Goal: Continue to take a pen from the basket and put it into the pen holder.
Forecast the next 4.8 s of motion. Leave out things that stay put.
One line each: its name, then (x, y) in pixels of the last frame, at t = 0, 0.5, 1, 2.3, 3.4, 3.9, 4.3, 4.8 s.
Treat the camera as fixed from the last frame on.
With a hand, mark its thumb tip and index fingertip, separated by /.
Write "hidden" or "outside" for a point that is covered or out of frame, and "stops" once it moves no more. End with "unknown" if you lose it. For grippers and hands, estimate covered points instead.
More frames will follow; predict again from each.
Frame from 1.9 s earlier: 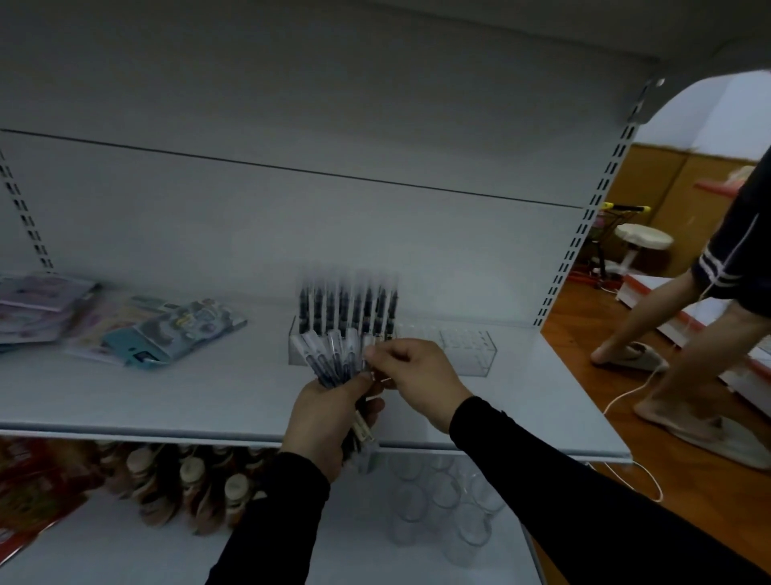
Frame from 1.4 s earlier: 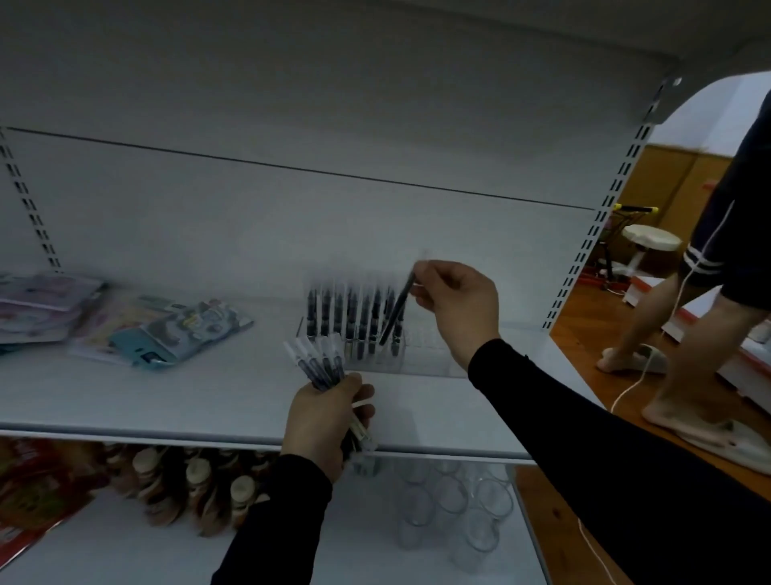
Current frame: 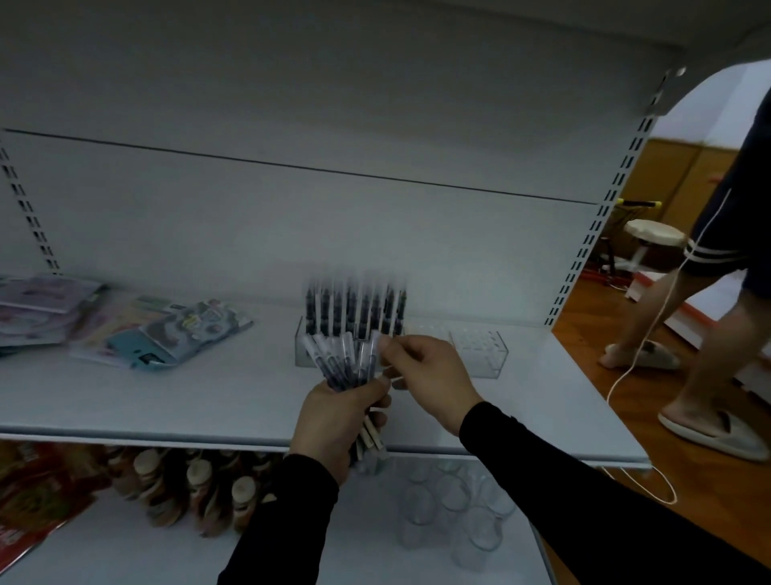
bunch of black gel pens: (349, 381) (351, 381) (338, 379) (357, 382) (338, 370) (356, 371) (380, 378) (353, 369)
black gel pen: (372, 368) (404, 358) (406, 293) hidden hidden hidden hidden hidden
black gel pen: hidden hidden hidden (376, 371) (409, 303) (402, 317) hidden hidden
black gel pen: hidden hidden hidden hidden hidden hidden (393, 371) (440, 319)
left hand: (387, 375)/(385, 375) (380, 375)/(392, 386) (364, 370)/(370, 377) (382, 371)/(397, 373) (362, 358)/(365, 372) (374, 366)/(384, 373) (401, 375)/(417, 377) (374, 362)/(383, 366)
right hand: (382, 336)/(379, 361) (421, 313)/(418, 329) (425, 266)/(420, 268) (379, 353)/(382, 381) (422, 278)/(418, 280) (413, 301)/(410, 315) (405, 349)/(400, 371) (457, 284)/(451, 290)

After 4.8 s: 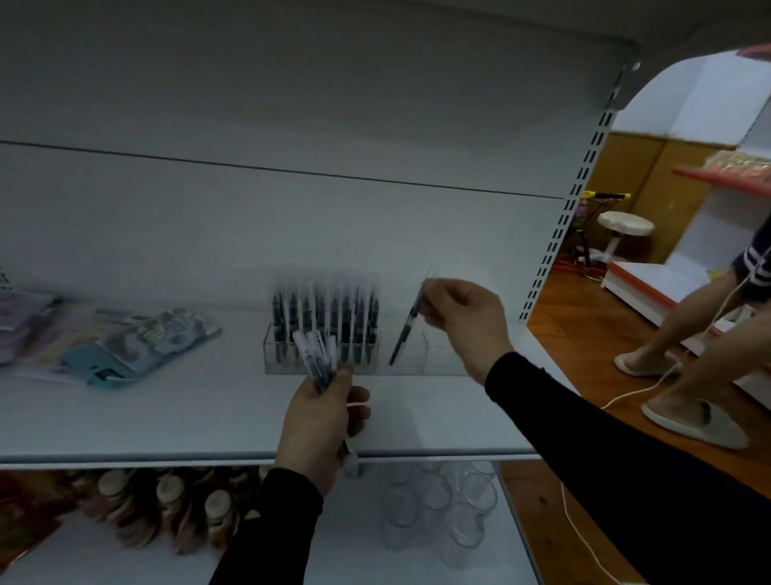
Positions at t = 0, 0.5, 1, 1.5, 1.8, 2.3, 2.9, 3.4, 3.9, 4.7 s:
bunch of black gel pens: (323, 375) (324, 361) (337, 362) (352, 379) (355, 382) (316, 377) (333, 375) (341, 374) (367, 392) hidden
black gel pen: (411, 320) (399, 288) (385, 313) (384, 312) (384, 312) (384, 312) hidden hidden hidden hidden
black gel pen: hidden hidden hidden (364, 372) (366, 376) (412, 306) (392, 302) (386, 318) hidden hidden
black gel pen: hidden hidden hidden hidden hidden hidden hidden hidden (372, 387) (400, 299)
left hand: (345, 367)/(355, 371) (343, 361)/(348, 362) (348, 367)/(360, 364) (366, 372)/(381, 368) (370, 374)/(384, 370) (333, 376)/(343, 377) (341, 373)/(351, 370) (352, 371)/(359, 366) (386, 383)/(395, 375) (346, 375)/(352, 370)
right hand: (427, 284)/(421, 290) (413, 264)/(409, 262) (391, 292)/(391, 309) (375, 333)/(373, 359) (373, 347)/(372, 367) (433, 271)/(423, 280) (404, 272)/(397, 278) (395, 298)/(394, 303) (374, 352)/(371, 361) (414, 271)/(409, 273)

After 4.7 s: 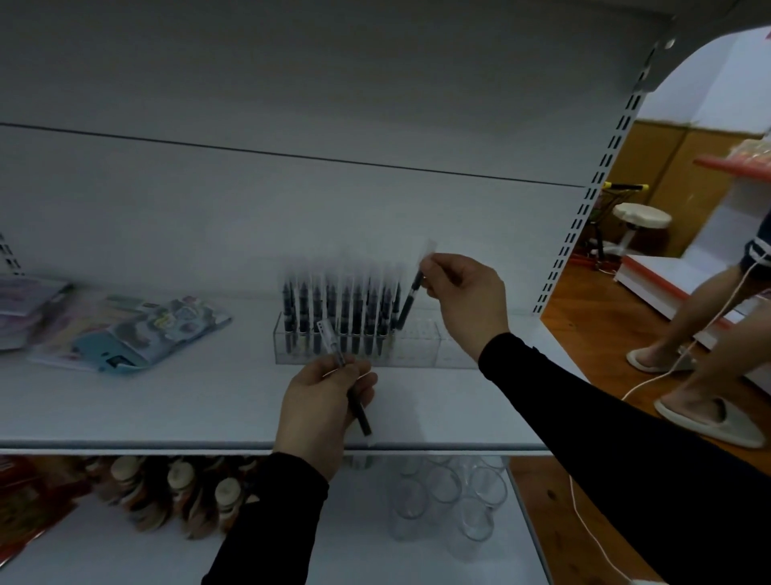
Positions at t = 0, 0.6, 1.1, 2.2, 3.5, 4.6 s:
black gel pen: (413, 289) (399, 310) hidden hidden hidden hidden
black gel pen: (346, 379) (350, 377) (395, 395) (427, 279) (412, 302) (422, 318)
left hand: (357, 367)/(364, 361) (359, 365)/(365, 359) (408, 384)/(415, 376) (390, 416)/(356, 404) (392, 414)/(358, 398) (407, 437)/(379, 399)
right hand: (428, 260)/(423, 263) (405, 292)/(400, 298) (401, 335)/(396, 357) (437, 250)/(431, 256) (417, 272)/(412, 275) (485, 455)/(479, 401)

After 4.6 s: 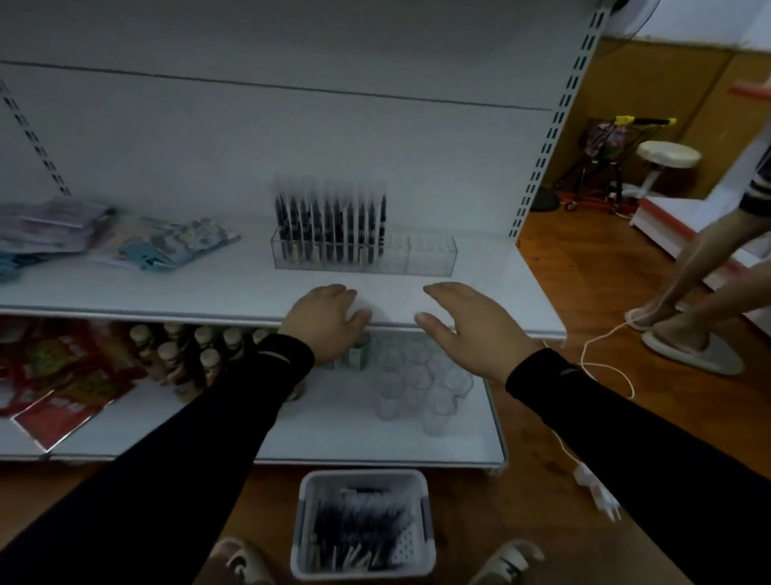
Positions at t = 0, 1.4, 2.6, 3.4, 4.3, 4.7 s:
large bunch of black gel pens: (365, 531) (375, 518) (379, 526) (365, 502) (316, 289) (310, 228)
black gel pen: hidden hidden hidden hidden (415, 259) (402, 193)
left hand: (367, 309)/(352, 287) (375, 524)/(353, 507) (379, 536)/(367, 521) (374, 521)/(377, 515) (348, 298)/(342, 295) (341, 241)/(339, 238)
right hand: (420, 316)/(425, 285) (391, 513)/(398, 525) (388, 508)/(381, 525) (386, 487)/(374, 496) (434, 222)/(430, 221) (417, 164)/(413, 165)

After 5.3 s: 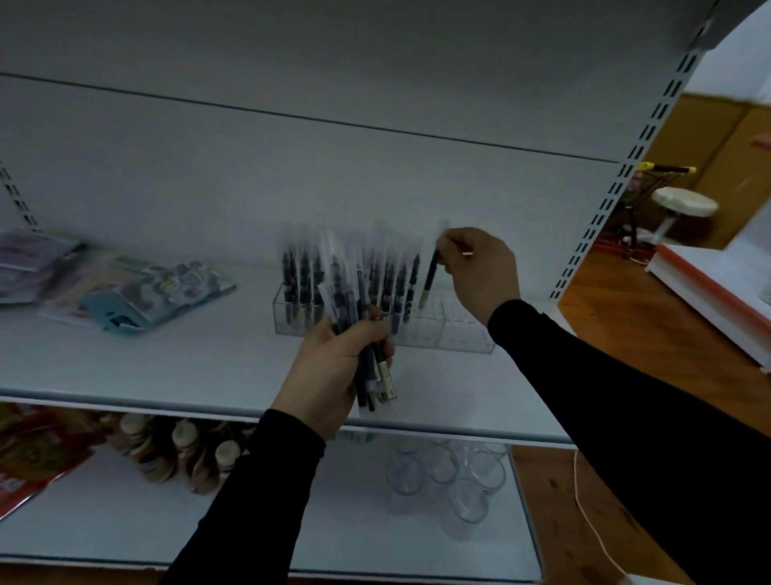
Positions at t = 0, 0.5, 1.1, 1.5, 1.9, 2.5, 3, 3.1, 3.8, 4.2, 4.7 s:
large bunch of black gel pens: (357, 321) (362, 327) (400, 347) (401, 352) (395, 344) (386, 338) (385, 337) (387, 338) (416, 375) (365, 349) (357, 342)
black gel pen: hidden hidden (426, 379) (461, 319) (470, 253) (447, 261) (439, 279) (441, 284) (441, 284) (441, 284) hidden
black gel pen: hidden hidden hidden hidden hidden hidden hidden hidden (455, 351) (471, 266) (424, 267)
left hand: (383, 319)/(384, 313) (389, 327)/(391, 318) (432, 354)/(442, 347) (431, 358)/(430, 357) (425, 349)/(418, 350) (418, 343)/(410, 342) (417, 341)/(410, 340) (418, 343)/(415, 343) (452, 373)/(447, 383) (399, 341)/(393, 355) (390, 329)/(381, 349)
right hand: (445, 238)/(439, 241) (438, 256)/(433, 263) (424, 311)/(419, 335) (476, 272)/(468, 278) (495, 220)/(485, 226) (462, 229)/(457, 236) (451, 261)/(446, 272) (456, 264)/(451, 275) (468, 309)/(460, 329) (497, 224)/(490, 228) (438, 232)/(432, 236)

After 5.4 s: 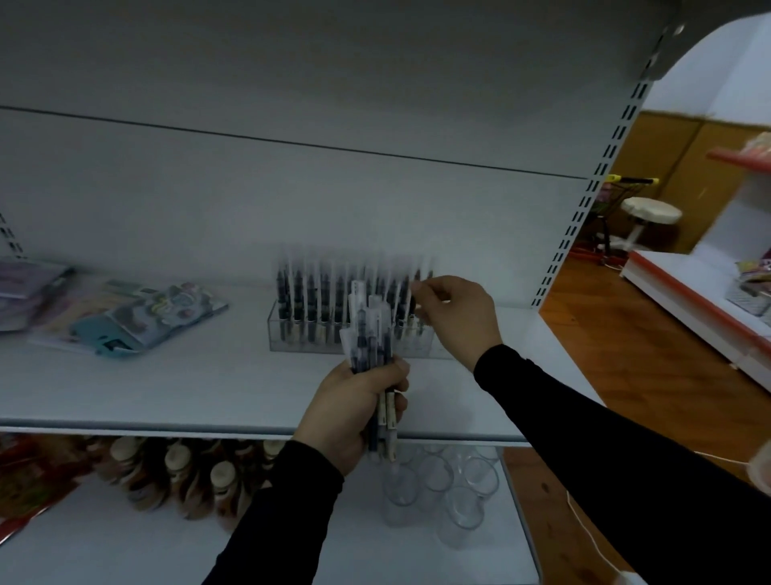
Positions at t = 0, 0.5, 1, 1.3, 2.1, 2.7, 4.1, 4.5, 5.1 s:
large bunch of black gel pens: (372, 363) (401, 379) (378, 370) (372, 367) (368, 365) (367, 366) (383, 376) (376, 373) (387, 379)
black gel pen: hidden (422, 367) (453, 283) (432, 274) (418, 293) (417, 298) hidden hidden hidden
black gel pen: hidden hidden hidden hidden hidden hidden (449, 274) (432, 291) (430, 298)
left hand: (405, 361)/(404, 365) (432, 374)/(436, 376) (414, 364)/(411, 371) (406, 359)/(403, 367) (403, 360)/(402, 366) (405, 361)/(403, 364) (421, 368)/(417, 377) (410, 368)/(406, 374) (419, 376)/(416, 381)
right hand: (417, 282)/(414, 296) (424, 324)/(423, 341) (475, 249)/(468, 255) (449, 240)/(443, 246) (428, 260)/(425, 269) (428, 273)/(423, 282) (473, 231)/(463, 240) (443, 257)/(438, 266) (432, 300)/(430, 325)

